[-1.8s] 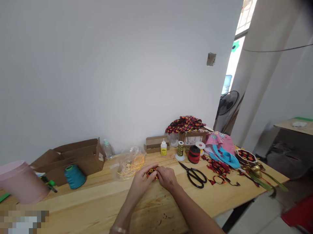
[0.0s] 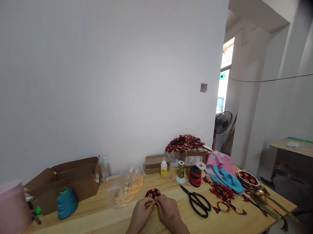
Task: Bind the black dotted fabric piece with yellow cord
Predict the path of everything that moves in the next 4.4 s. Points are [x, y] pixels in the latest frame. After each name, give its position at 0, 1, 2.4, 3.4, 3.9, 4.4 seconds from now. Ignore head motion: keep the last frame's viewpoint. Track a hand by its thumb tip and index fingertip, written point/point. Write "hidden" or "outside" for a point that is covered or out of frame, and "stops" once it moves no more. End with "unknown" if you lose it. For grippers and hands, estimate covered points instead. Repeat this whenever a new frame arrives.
right hand: [159, 201]/[157, 203] [192, 184]/[191, 180] [158, 201]/[158, 206] [158, 201]/[157, 207] [155, 202]/[152, 202] [157, 204]/[152, 204]

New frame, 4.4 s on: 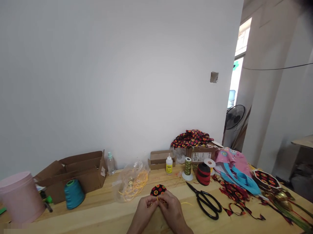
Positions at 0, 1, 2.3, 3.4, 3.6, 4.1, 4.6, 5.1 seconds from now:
left hand: [160, 201]/[162, 201] [160, 199]/[161, 204] [160, 199]/[159, 190] [160, 200]/[158, 188] [159, 200]/[158, 188] [159, 199]/[159, 188] [160, 200]/[160, 190] [160, 200]/[160, 192]
right hand: [161, 201]/[156, 201] [160, 200]/[160, 202] [162, 201]/[160, 201] [162, 200]/[159, 200] [161, 200]/[159, 199] [161, 201]/[159, 200] [162, 201]/[161, 202] [164, 202]/[162, 205]

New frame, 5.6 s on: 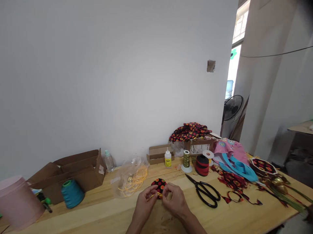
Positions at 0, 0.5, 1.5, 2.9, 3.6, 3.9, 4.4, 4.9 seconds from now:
yellow cord: [159, 194] [158, 193] [157, 190] [158, 182] [157, 184] [157, 180] [156, 183] [156, 184]
left hand: [159, 193]/[159, 186] [156, 192]/[157, 186] [157, 190]/[157, 185] [158, 183]/[160, 184] [158, 185]/[160, 186] [155, 183]/[158, 182] stops
right hand: [166, 194]/[164, 196] [184, 179]/[183, 178] [160, 190]/[157, 193] [157, 182]/[156, 182] [161, 175]/[163, 182] [162, 172]/[161, 177] [164, 172]/[164, 177] [157, 181]/[156, 180]

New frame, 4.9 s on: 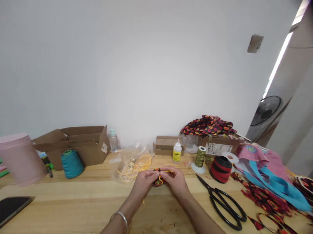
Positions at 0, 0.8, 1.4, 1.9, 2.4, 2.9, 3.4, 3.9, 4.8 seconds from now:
black dotted fabric piece: [158, 178] [162, 178] [163, 177] [161, 179] [161, 178] [162, 178] stops
left hand: [160, 174]/[163, 174] [163, 173]/[165, 171] [164, 175]/[164, 172] [162, 176]/[162, 173] [165, 178]/[165, 179] [165, 177]/[165, 178] [165, 178]/[167, 180] [166, 178]/[169, 179] [165, 177]/[166, 176]
right hand: [162, 173]/[161, 172] [166, 169]/[164, 172] [167, 167]/[166, 171] [163, 172]/[161, 173] [163, 173]/[161, 175] [164, 170]/[164, 175] [166, 170]/[163, 176] [168, 168]/[166, 178] [168, 167]/[168, 178]

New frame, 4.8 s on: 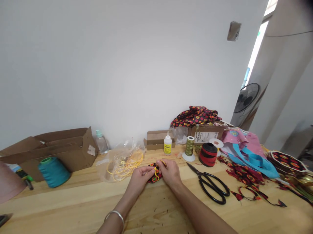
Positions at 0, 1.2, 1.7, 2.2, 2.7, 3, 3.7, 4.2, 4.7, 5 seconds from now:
right hand: [159, 160]/[159, 171] [156, 164]/[153, 162] [155, 165]/[156, 171] [156, 162]/[157, 168] [157, 162]/[158, 168] [156, 163]/[157, 168] [156, 163]/[156, 168] [156, 163]/[157, 169] [156, 163]/[157, 167] [153, 168]/[152, 170]

